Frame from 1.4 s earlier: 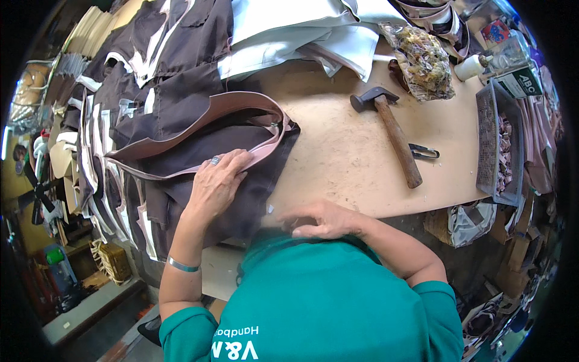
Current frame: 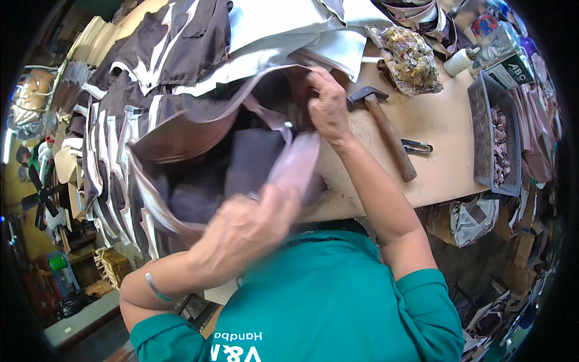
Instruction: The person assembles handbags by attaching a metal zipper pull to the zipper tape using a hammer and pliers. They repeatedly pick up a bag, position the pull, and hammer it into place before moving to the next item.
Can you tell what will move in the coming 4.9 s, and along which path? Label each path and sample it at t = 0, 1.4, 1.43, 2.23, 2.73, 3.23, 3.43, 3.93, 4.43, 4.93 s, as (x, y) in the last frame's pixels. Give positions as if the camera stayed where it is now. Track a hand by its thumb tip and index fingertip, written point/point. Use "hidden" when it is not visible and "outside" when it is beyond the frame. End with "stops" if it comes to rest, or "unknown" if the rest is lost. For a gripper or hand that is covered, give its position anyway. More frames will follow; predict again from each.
dark brown bag lining with pink trim: (226, 154) (242, 160) (242, 159) (246, 159) (240, 165) (233, 146) (180, 162) (236, 165) (259, 151) (276, 149)
wooden-handled hammer: (385, 129) (369, 160) (371, 159) (367, 189) (393, 149) (400, 147) stops
left hand: (267, 217)/(284, 190) (310, 168)/(324, 112) (310, 169)/(323, 112) (311, 165)/(322, 114) (211, 161)/(215, 152) (178, 80)/(190, 66) (101, 133)/(112, 138) (255, 180)/(259, 157) (312, 194)/(312, 176) (279, 204)/(263, 183)
right hand: (314, 95)/(302, 82) (368, 153)/(356, 132) (369, 154)/(358, 133) (366, 191)/(355, 169) (388, 150)/(399, 127) (214, 226)/(198, 188) (263, 234)/(196, 183) (317, 170)/(280, 118) (334, 189)/(329, 144) (350, 154)/(340, 125)

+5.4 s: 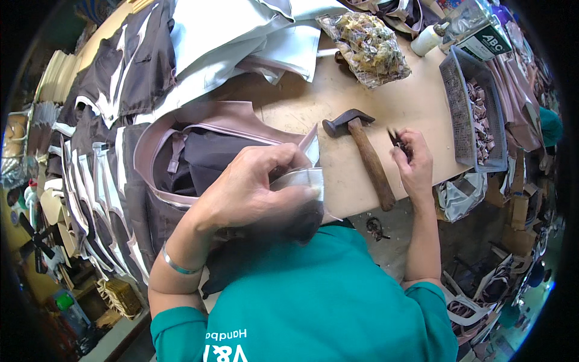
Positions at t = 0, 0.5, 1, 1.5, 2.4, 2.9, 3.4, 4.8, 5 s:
black thread snips: (399, 145) (344, 201) (338, 196) (338, 197) (351, 203) (353, 193) (358, 213) (365, 168) (336, 161)
left hand: (311, 200)/(305, 183) (316, 205)/(306, 186) (320, 200)/(311, 184) (319, 197)/(315, 185) (284, 201)/(269, 169) (294, 213)/(289, 183) (294, 210)/(309, 186) (333, 240)/(337, 228) (329, 218)/(310, 195)
right hand: (397, 150)/(399, 139) (347, 191)/(327, 199) (335, 191)/(322, 193) (337, 187)/(321, 196) (344, 206)/(350, 174) (350, 179)/(357, 181) (359, 187)/(356, 171) (369, 164)/(365, 148) (341, 164)/(339, 139)

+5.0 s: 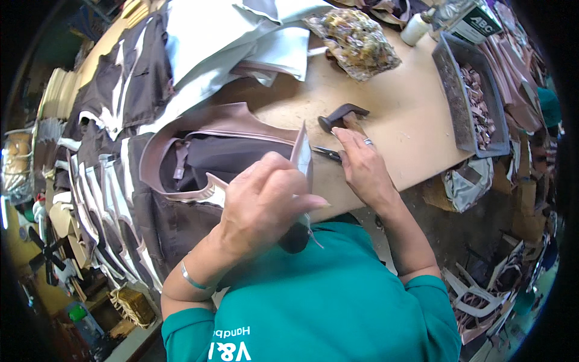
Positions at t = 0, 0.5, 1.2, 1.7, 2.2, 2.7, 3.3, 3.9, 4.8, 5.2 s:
dark brown bag lining with pink trim: (226, 176) (217, 186) (215, 185) (215, 186) (217, 185) (217, 185) stops
left hand: (324, 209)/(302, 187) (275, 233)/(255, 197) (270, 238)/(269, 222) (270, 235)/(261, 218) (256, 227)/(250, 221) (261, 221)/(258, 226) (258, 228)/(255, 216) (257, 223)/(250, 211) (249, 223)/(254, 218) (248, 223)/(252, 218)
right hand: (338, 158)/(333, 133) (291, 199)/(251, 164) (286, 238)/(249, 173) (280, 236)/(247, 175) (277, 203)/(242, 174) (275, 207)/(240, 176) (273, 206)/(243, 175) (277, 205)/(253, 175) (272, 207)/(256, 194) (274, 212)/(274, 204)

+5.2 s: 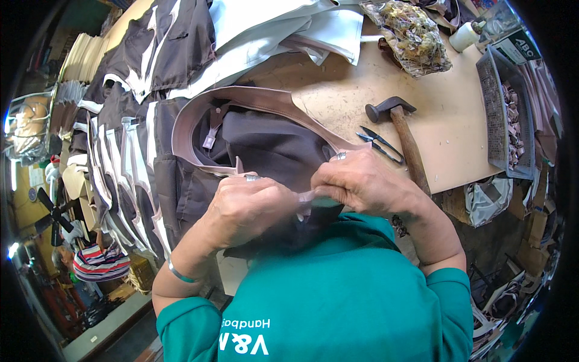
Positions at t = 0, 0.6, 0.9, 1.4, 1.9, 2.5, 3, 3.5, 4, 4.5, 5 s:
dark brown bag lining with pink trim: (261, 163) (262, 164) (263, 166) (265, 166) (264, 163) (192, 120) (241, 118) (241, 114) (243, 113) (238, 114) (238, 115)
wooden-handled hammer: (408, 145) (408, 145) (408, 145) (408, 145) (408, 145) (408, 145) (402, 140) (366, 131) (362, 119) (353, 159) (353, 170)
left hand: (286, 205)/(293, 199) (290, 208)/(296, 202) (287, 213)/(290, 206) (297, 210)/(292, 207) (296, 217)/(291, 209) (72, 118)/(82, 89) (290, 129)/(295, 118) (297, 124)/(294, 112) (295, 125)/(293, 110) (295, 122)/(292, 112) (291, 120)/(295, 109)
right hand: (316, 196)/(316, 188) (315, 198)/(314, 192) (322, 203)/(319, 199) (318, 209)/(325, 203) (319, 213)/(323, 207) (309, 163)/(294, 150) (372, 139)/(370, 127) (357, 131)/(350, 105) (351, 117)/(344, 94) (346, 156)/(326, 135) (340, 171)/(322, 148)

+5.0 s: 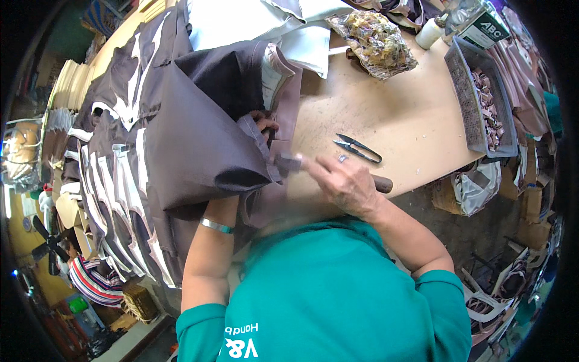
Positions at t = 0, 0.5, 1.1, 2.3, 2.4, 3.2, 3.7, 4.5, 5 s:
dark brown bag lining with pink trim: (222, 136) (222, 134) (134, 152) (427, 132) stops
wooden-handled hammer: (332, 174) (352, 139) (360, 145) stops
dark brown bag lining with white and pink trim: hidden hidden hidden hidden hidden (78, 213) (78, 213) (93, 213) (93, 207)
dark brown bag lining with pocket and pink trim: hidden hidden hidden hidden hidden (63, 220) (80, 218) (85, 216) (85, 216)
left hand: (271, 136)/(274, 125) (198, 150)/(203, 135) (49, 236)/(33, 165) (168, 175)/(154, 163) (125, 204)/(115, 193) (45, 237)/(46, 236) (59, 230)/(60, 228) (105, 239)/(108, 242) (102, 240)/(103, 243)
right hand: (321, 178)/(301, 158) (340, 141)/(342, 123) (240, 291)/(191, 140) (345, 118)/(334, 90) (289, 166)/(270, 148) (228, 171)/(216, 158) (248, 166)/(235, 154) stops

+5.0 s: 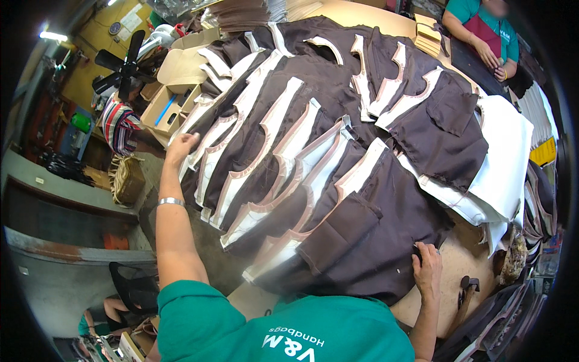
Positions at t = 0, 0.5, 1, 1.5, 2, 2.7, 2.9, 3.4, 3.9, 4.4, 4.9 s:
wooden-handled hammer: (464, 305) (464, 305) (464, 305) (464, 305) (464, 305) (464, 305) (464, 305) (464, 305) (464, 305) (471, 301) (487, 302)
dark brown bag lining with white and pink trim: (237, 113) (236, 116) (281, 140) stops
dark brown bag lining with pocket and pink trim: (210, 101) (210, 101) (210, 101) (221, 134) (221, 119) (343, 109) (428, 217) (436, 233) (447, 247) (390, 258) (430, 267)
left hand: (194, 140)/(188, 141) (249, 149)/(248, 135) (248, 148)/(242, 132) (250, 151)/(245, 156) (244, 126)/(239, 123) (399, 123)/(398, 77) (443, 244)/(451, 219) (463, 266)/(465, 259) (443, 307)/(457, 297) (462, 337)/(479, 313) (460, 296)/(463, 289)
right hand: (415, 258)/(418, 245) (416, 256)/(420, 245) (416, 253)/(420, 243) (418, 252)/(421, 242) (416, 251)/(420, 241) (427, 251)/(434, 238) (452, 257)/(465, 232) (459, 277)/(475, 262) (451, 310)/(472, 291) (454, 308)/(478, 292) (447, 301)/(463, 290)

